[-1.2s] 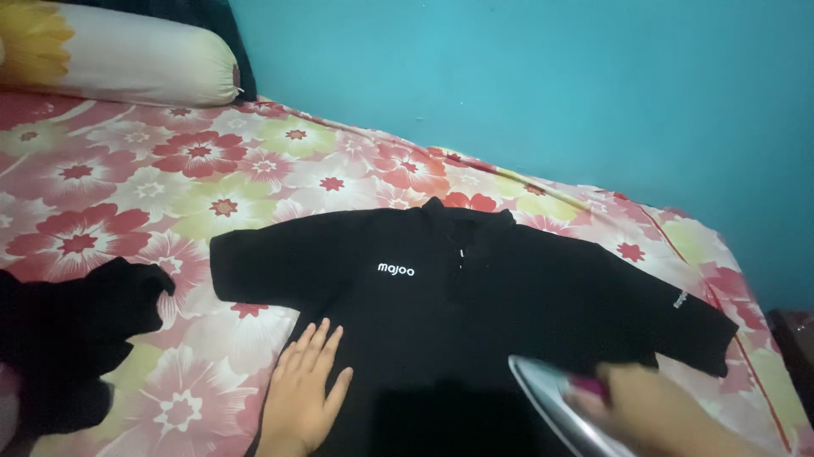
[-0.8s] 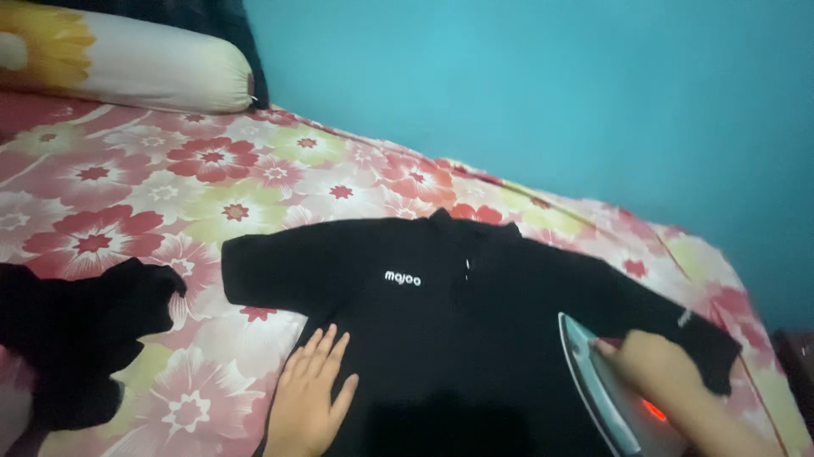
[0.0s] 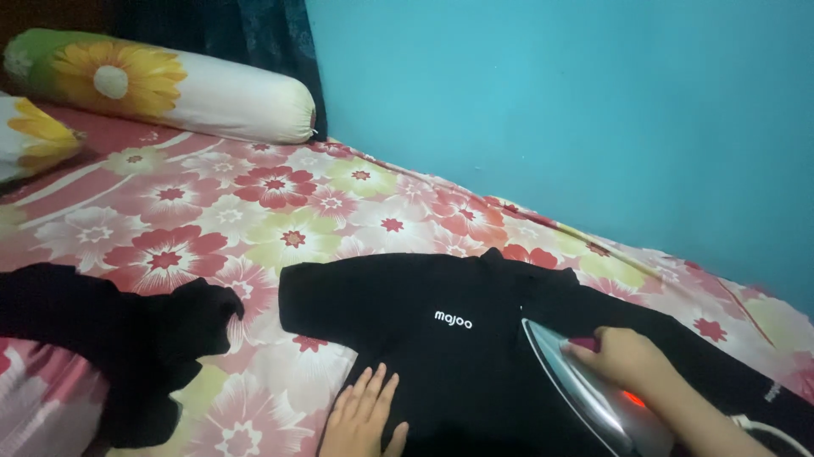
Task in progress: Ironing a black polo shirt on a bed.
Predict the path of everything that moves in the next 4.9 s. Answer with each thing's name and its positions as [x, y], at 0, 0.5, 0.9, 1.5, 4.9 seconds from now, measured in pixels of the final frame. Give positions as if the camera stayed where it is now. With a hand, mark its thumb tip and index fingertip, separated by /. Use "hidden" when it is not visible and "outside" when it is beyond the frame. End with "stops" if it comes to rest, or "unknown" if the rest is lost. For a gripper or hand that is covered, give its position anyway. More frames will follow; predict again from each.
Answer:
silver and magenta clothes iron: [591, 387] [583, 381] [578, 382] [568, 388] [665, 347]
left hand: [404, 421]/[394, 375] [405, 421]/[394, 376] [405, 421]/[391, 376] [402, 426]/[392, 376] [381, 404]/[376, 388]
right hand: [566, 346]/[603, 355] [555, 341]/[587, 347] [550, 340]/[578, 353] [546, 344]/[581, 359] [645, 324]/[673, 324]

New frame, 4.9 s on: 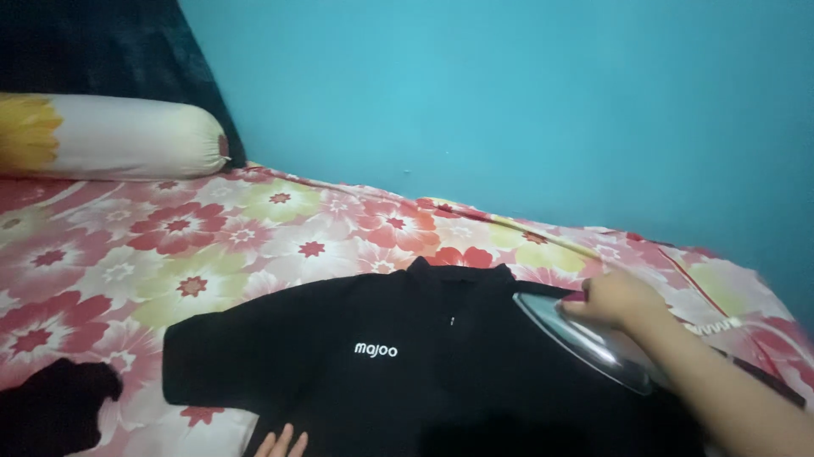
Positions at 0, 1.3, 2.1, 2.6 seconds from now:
silver and magenta clothes iron: [588, 338] outside [362, 404] [354, 355]
left hand: [314, 447]/[309, 429] outside/[239, 441] outside/[221, 455] outside/[240, 449]
right hand: [564, 317]/[595, 310] outside/[488, 454] [332, 365]/[371, 363] [325, 318]/[364, 316]

